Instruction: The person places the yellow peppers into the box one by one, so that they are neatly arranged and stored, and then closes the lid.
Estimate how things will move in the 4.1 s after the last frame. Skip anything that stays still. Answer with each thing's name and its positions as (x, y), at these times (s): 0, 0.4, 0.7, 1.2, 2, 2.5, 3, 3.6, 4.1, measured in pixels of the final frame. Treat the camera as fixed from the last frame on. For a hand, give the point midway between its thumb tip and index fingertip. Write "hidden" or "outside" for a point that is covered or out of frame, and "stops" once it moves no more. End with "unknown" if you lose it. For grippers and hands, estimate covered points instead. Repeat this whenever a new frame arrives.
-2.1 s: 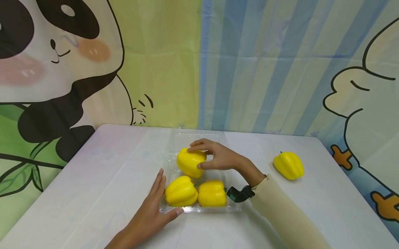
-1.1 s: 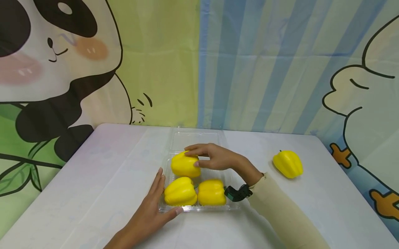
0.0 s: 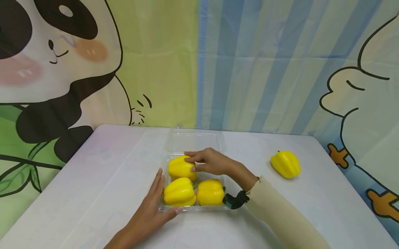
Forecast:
right hand: (186, 166) (186, 167) (186, 167) (187, 167) (200, 161) (214, 154) (243, 152) (279, 155) (283, 158)

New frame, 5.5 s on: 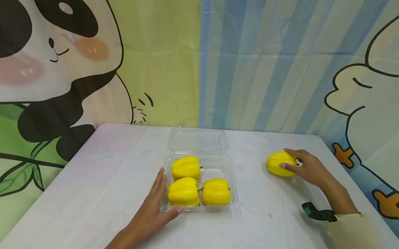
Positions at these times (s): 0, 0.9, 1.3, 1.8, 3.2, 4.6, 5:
yellow bell pepper: (282, 164) (277, 160) (273, 158) (261, 158) (230, 157) (215, 164) (213, 164)
right hand: (282, 158) (279, 156) (275, 153) (263, 154) (230, 159) (213, 168) (211, 168)

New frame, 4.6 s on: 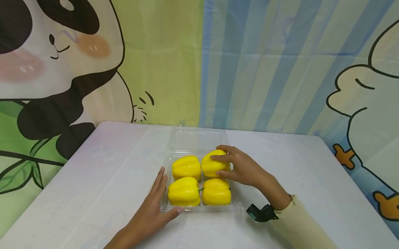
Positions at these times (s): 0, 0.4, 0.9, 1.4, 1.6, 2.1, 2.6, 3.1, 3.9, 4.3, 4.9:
right hand: (213, 167) (212, 168) (211, 167) (213, 168) (213, 168) (213, 170) (213, 170) (217, 161) (232, 135) (230, 135) (225, 136)

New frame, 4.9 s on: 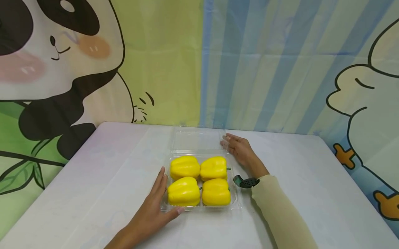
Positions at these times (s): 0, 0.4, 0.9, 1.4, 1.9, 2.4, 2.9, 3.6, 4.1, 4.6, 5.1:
right hand: (225, 136) (227, 134) (230, 132) (231, 129) (235, 128) (239, 128) (240, 132) (245, 141) (244, 154) (244, 169) (242, 180)

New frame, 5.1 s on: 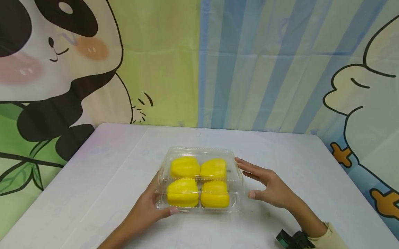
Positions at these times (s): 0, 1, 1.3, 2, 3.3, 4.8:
left hand: (167, 186) (165, 186) (167, 188) (168, 188) (161, 194) (159, 206)
right hand: (240, 179) (239, 195) (239, 193) (236, 189) stops

